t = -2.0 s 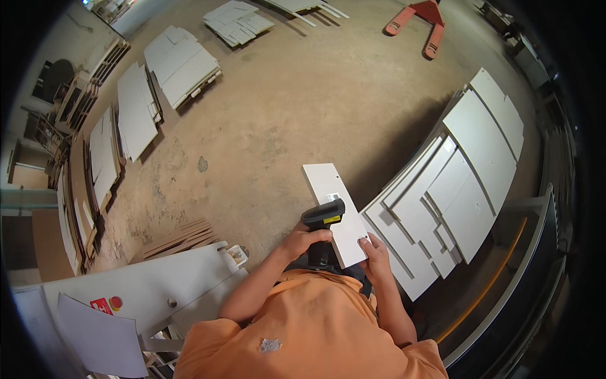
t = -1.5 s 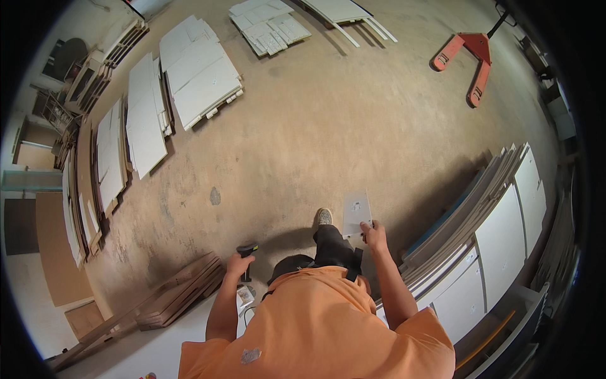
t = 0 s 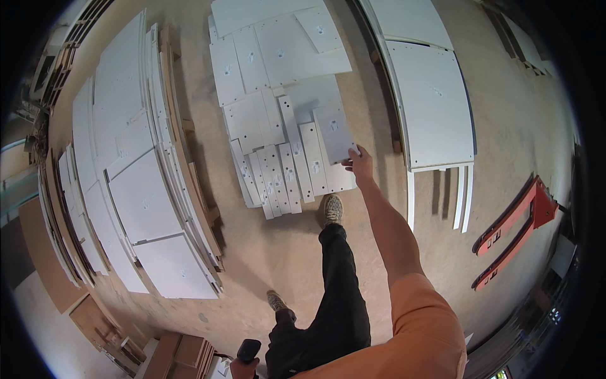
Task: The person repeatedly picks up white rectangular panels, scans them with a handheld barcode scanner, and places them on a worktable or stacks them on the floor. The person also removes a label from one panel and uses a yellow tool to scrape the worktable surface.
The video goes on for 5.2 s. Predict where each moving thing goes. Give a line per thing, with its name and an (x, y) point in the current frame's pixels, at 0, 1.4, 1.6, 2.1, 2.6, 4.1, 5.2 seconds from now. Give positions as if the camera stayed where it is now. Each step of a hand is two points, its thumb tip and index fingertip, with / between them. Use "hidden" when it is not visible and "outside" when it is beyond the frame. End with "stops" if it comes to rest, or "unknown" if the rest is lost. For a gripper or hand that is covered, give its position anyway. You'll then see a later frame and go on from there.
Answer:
black handheld barcode scanner: (248, 352) (290, 336) (318, 364) outside outside outside (404, 349)
large white panel: outside outside outside outside outside outside (431, 310)
left hand: (254, 359)/(250, 361) (289, 350)/(280, 339) (311, 374)/(309, 362) outside outside outside (409, 350)/(403, 350)
right hand: (350, 152)/(351, 148) (385, 300)/(383, 298) (341, 350)/(339, 348) (305, 373)/(302, 369) outside outside (446, 328)/(441, 330)

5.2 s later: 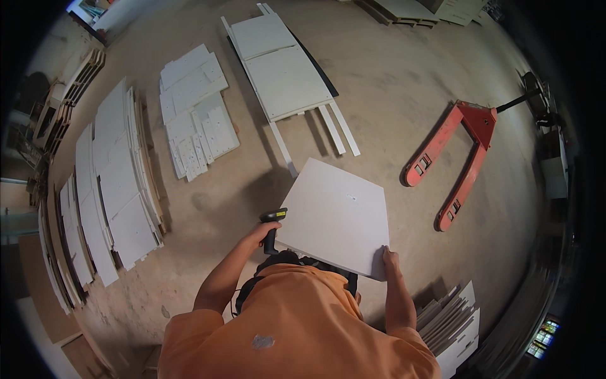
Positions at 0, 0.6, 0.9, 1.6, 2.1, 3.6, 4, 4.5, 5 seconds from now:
black handheld barcode scanner: (273, 223) (263, 126) (287, 137) (336, 241) (375, 329) (414, 331) (404, 368) outside outside
large white panel: (336, 218) (303, 111) (298, 91) (298, 91) (298, 91) (298, 91) (298, 91) hidden hidden
large white rectangular panel: (443, 360) (443, 360) (443, 360) (443, 360) (443, 360) (409, 350) outside outside outside
left hand: (281, 224)/(278, 229) (270, 125)/(270, 133) (295, 137)/(293, 144) (333, 249)/(324, 247) (370, 334)/(366, 329) (412, 336)/(408, 331) (397, 373)/(399, 366) outside outside
right hand: (386, 246)/(386, 257) (351, 107)/(359, 111) (344, 138)/(346, 141) (341, 286)/(339, 288) (305, 351)/(301, 349) outside outside outside outside

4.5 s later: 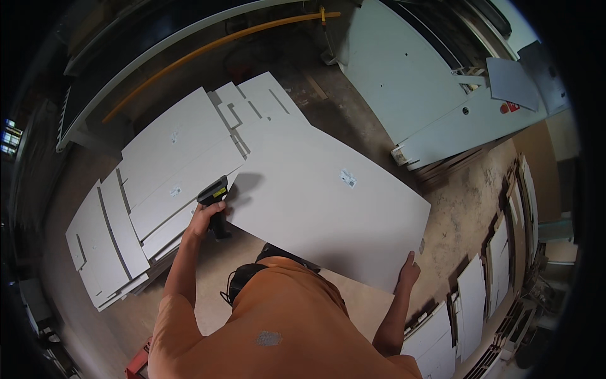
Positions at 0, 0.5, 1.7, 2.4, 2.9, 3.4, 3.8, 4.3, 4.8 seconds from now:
black handheld barcode scanner: (214, 196) (280, 92) (243, 7) outside outside (231, 6) (234, 3) (256, 15) (209, 38)
large white rectangular panel: (329, 204) (367, 117) (278, 22) (272, 10) (249, 14) (206, 30) (207, 27) (249, 43) (210, 64)
left hand: (223, 203)/(224, 207) (289, 91)/(289, 98) (251, 7)/(246, 14) outside outside/(252, 0) (234, 5)/(237, 9) (236, 1)/(237, 5) (262, 12)/(261, 19) (213, 36)/(214, 42)
right hand: (412, 252)/(407, 265) (437, 169)/(431, 183) (339, 9)/(342, 13) outside outside outside outside outside outside

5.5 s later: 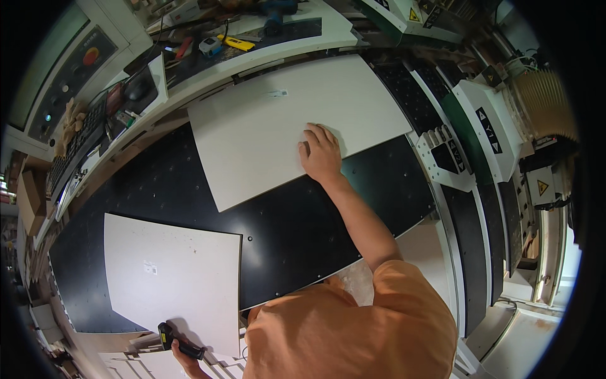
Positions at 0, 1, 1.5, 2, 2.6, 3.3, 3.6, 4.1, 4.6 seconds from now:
black handheld barcode scanner: (170, 338) (231, 341) outside outside outside outside outside outside outside
large white rectangular panel: (175, 281) (197, 273) (270, 351) outside outside outside outside outside outside
white rectangular panel with label: (294, 125) (307, 126) (329, 320) hidden hidden hidden hidden hidden hidden
left hand: (173, 340)/(181, 340) (238, 341)/(235, 334) outside outside outside outside outside outside outside
right hand: (304, 144)/(308, 134) (326, 149)/(333, 137) (301, 347)/(298, 335) outside outside outside outside outside outside

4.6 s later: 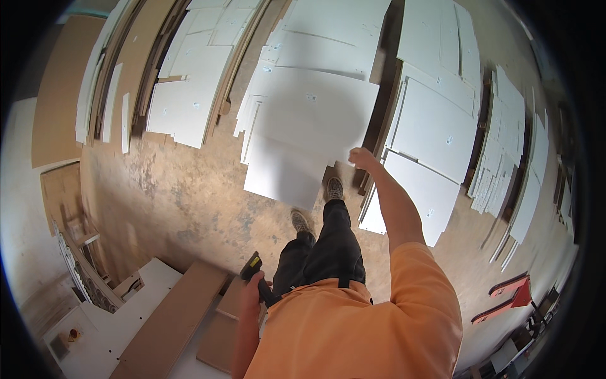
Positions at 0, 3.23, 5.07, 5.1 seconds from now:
black handheld barcode scanner: (254, 270) outside outside outside
left hand: (261, 273)/(263, 276) outside outside outside

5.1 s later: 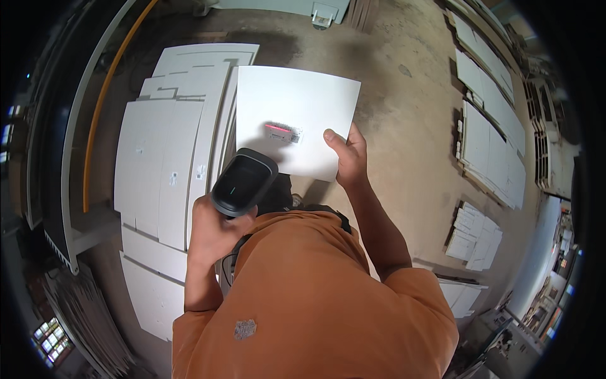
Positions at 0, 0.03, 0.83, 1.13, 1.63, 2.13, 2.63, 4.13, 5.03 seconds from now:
black handheld barcode scanner: (243, 184) (247, 171) outside outside outside outside outside (77, 51) (77, 51)
small square white panel: (294, 121) (301, 113) (308, 1) outside outside outside outside (111, 17) (110, 14)
left hand: (247, 215)/(244, 208) (251, 199)/(249, 192) outside/(243, 1) outside outside outside outside (108, 19)/(107, 23) (107, 19)/(107, 23)
right hand: (326, 133)/(322, 119) (335, 125)/(330, 112) (336, 10)/(333, 14) outside outside outside outside (112, 8)/(115, 10) (113, 7)/(117, 8)

